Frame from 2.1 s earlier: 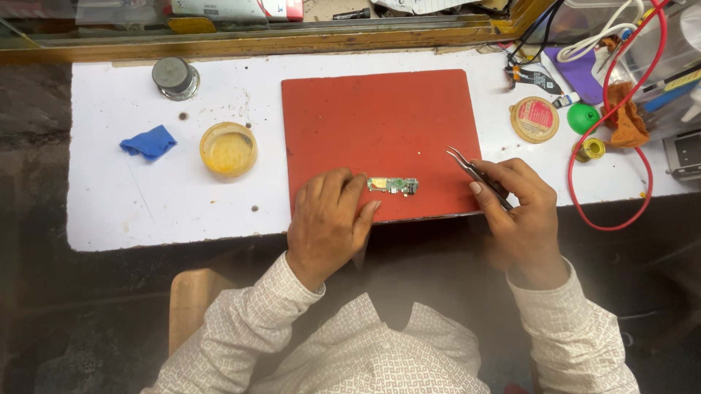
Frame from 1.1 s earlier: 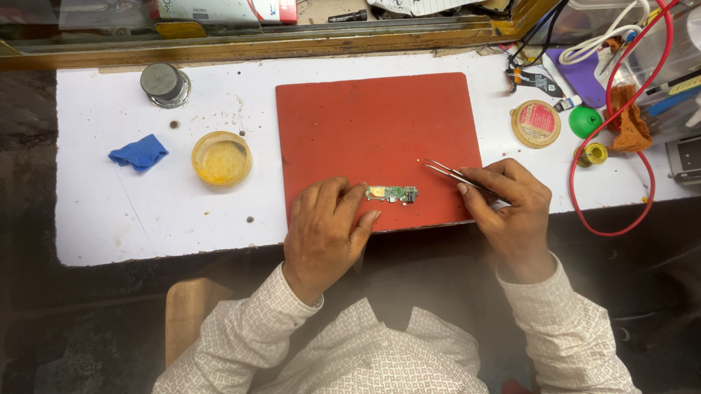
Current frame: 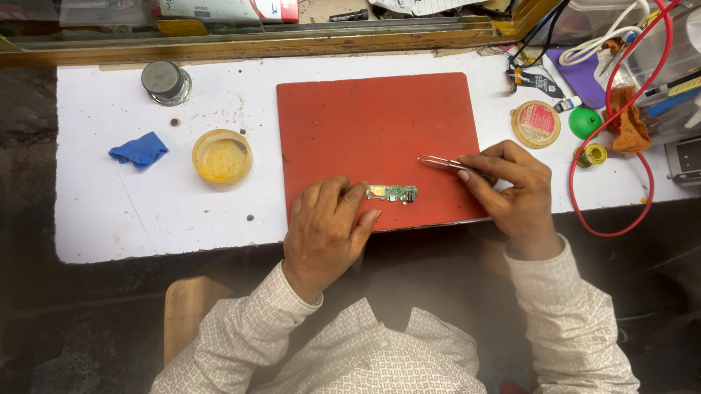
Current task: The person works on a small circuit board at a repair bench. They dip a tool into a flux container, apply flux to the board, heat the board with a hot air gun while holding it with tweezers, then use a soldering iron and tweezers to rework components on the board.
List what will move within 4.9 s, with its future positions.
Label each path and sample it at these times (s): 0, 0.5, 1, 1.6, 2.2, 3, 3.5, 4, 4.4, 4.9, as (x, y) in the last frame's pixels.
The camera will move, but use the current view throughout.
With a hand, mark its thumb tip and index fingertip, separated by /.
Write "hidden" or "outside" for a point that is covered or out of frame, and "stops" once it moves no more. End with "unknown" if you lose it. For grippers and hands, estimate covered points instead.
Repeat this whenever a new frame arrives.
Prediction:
curved metal tweezers: (458, 166) (461, 157) (459, 157) (474, 150) (499, 138) (483, 152) (468, 163) (468, 179) (454, 210) (446, 214)
tiny pale electronic component: (418, 159) (418, 159) (421, 157) hidden hidden hidden (433, 156) (427, 161) stops
right hand: (462, 173)/(463, 155) (467, 164)/(463, 147) (465, 163)/(461, 147) (483, 157)/(477, 147) (514, 139)/(500, 144) (490, 159)/(488, 148) (472, 167)/(471, 153) (474, 182)/(476, 170) (457, 210)/(460, 198) (452, 215)/(453, 205)

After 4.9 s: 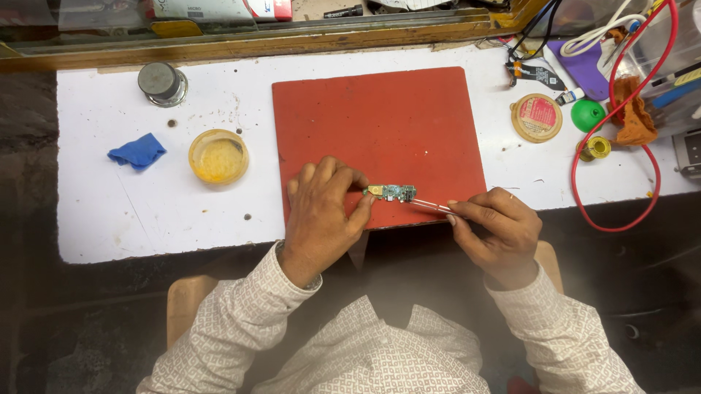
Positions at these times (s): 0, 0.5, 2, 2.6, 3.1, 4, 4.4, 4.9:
curved metal tweezers: (447, 211) (440, 215) (503, 188) (488, 228) (488, 228) (489, 212) (479, 204) (470, 206)
left hand: (368, 198)/(362, 188) (368, 199)/(362, 187) (369, 203)/(365, 193) (369, 204)/(363, 196) (368, 204)/(363, 196) (372, 209)/(367, 197) (376, 208)/(371, 196) (377, 210)/(374, 196)
right hand: (454, 212)/(455, 201) (449, 215)/(450, 205) (520, 188)/(504, 195) (505, 236)/(488, 237) (504, 235)/(487, 236) (500, 221)/(494, 212) (490, 207)/(490, 197) (481, 210)/(483, 200)

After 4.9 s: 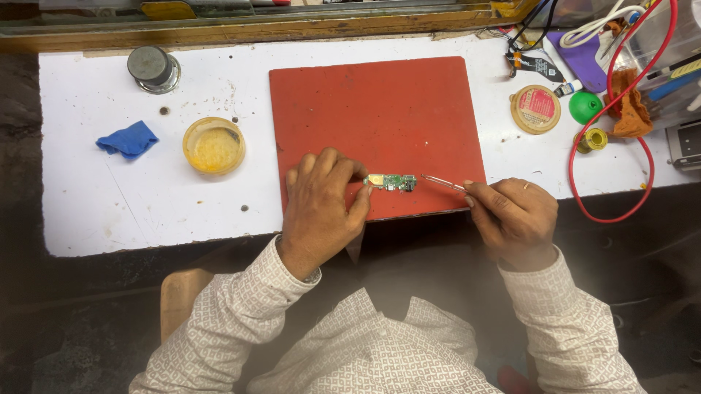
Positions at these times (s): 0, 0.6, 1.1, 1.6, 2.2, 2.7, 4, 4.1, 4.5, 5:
curved metal tweezers: (458, 187) (466, 175) (473, 177) (469, 177) (471, 177) (472, 179) (427, 210) (424, 212) (417, 213) (414, 209)
small green circuit board: (391, 182) (390, 182) (389, 183) (390, 182) (391, 183) (390, 183) (394, 196) (394, 197) (392, 194) (390, 191)
left hand: (365, 191)/(361, 177) (364, 190)/(361, 178) (364, 191)/(359, 178) (364, 192)/(361, 177) (365, 193)/(362, 180) (365, 193)/(360, 180) (364, 200)/(359, 194) (365, 199)/(360, 193) stops
right hand: (468, 192)/(470, 181) (475, 180)/(478, 166) (479, 181)/(481, 169) (477, 181)/(479, 167) (478, 181)/(482, 167) (479, 183)/(482, 170) (436, 216)/(439, 204) (434, 217)/(438, 205) (426, 219)/(429, 207) (426, 216)/(428, 202)

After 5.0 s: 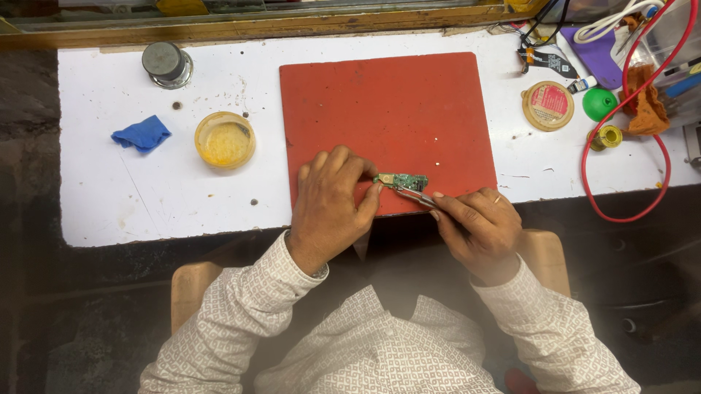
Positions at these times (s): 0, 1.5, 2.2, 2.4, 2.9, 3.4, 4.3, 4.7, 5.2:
curved metal tweezers: (425, 200) (470, 178) (451, 198) (449, 195) (446, 196) (448, 196) (443, 204) (437, 208) (433, 208)
small green circuit board: (402, 182) (395, 184) (396, 185) (397, 187) (399, 185) (399, 185) (392, 187) (388, 193) (386, 192)
left hand: (376, 187)/(371, 178) (369, 191)/(363, 181) (371, 194)/(365, 183) (372, 192)/(366, 185) (373, 191)/(367, 185) (372, 191)/(367, 186) (368, 197)/(360, 190) (364, 201)/(355, 194) (363, 202)/(354, 194)
right hand: (436, 207)/(439, 193) (481, 183)/(483, 170) (464, 201)/(464, 189) (462, 199)/(461, 185) (457, 199)/(458, 185) (460, 199)/(460, 185) (453, 207)/(456, 197) (445, 212)/(448, 201) (443, 211)/(445, 201)

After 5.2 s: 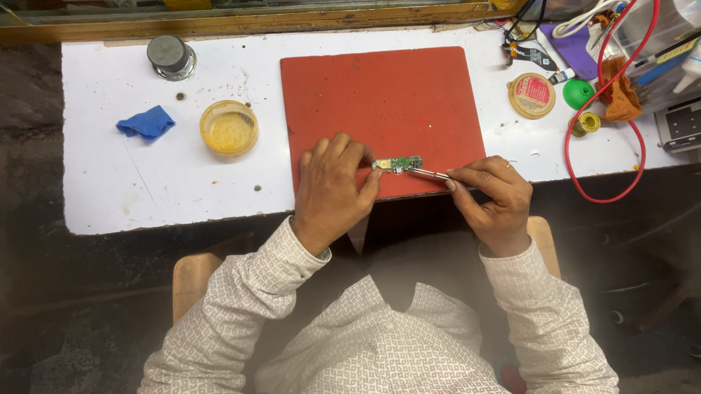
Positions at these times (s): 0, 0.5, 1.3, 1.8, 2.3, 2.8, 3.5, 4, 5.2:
curved metal tweezers: (442, 177) (443, 178) (447, 188) (441, 182) (427, 173) (419, 168) (437, 165) (437, 166) (413, 148)
left hand: (377, 173)/(368, 166) (377, 173)/(368, 166) (378, 177)/(369, 170) (393, 170)/(389, 169) (377, 154)/(374, 160) (367, 145)/(373, 153) (340, 127)/(357, 139) (344, 131)/(359, 140) (332, 131)/(343, 148)
right hand: (451, 180)/(453, 170) (452, 181)/(454, 172) (452, 189)/(455, 180) (444, 183)/(447, 174) (437, 175)/(439, 165) (427, 171)/(429, 162) (442, 170)/(446, 158) (441, 171)/(446, 160) (417, 166)/(419, 148)

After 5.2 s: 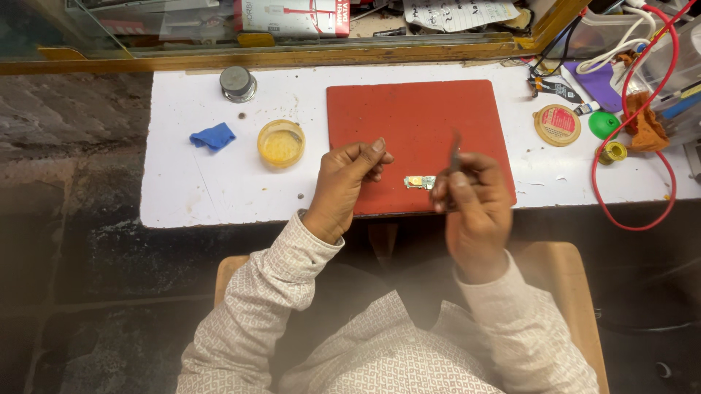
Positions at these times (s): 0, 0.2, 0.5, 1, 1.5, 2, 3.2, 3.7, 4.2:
curved metal tweezers: (455, 162) (412, 159) (409, 160) (418, 154) (420, 157) (418, 163) (426, 175) (471, 176) (471, 180)
left hand: (378, 144)/(386, 161) (383, 152)/(392, 166) (384, 155)/(393, 168) (386, 167)/(390, 170) (388, 170)/(391, 173) (380, 169)/(386, 172) (389, 178)/(394, 184) (389, 186)/(394, 187) (388, 187)/(392, 187)
right hand: (459, 179)/(460, 162) (406, 169)/(404, 155) (396, 162)/(394, 159) (402, 165)/(401, 161) (403, 168)/(400, 165) (401, 174)/(395, 167) (409, 180)/(406, 174) (462, 177)/(471, 177) (465, 179)/(472, 178)

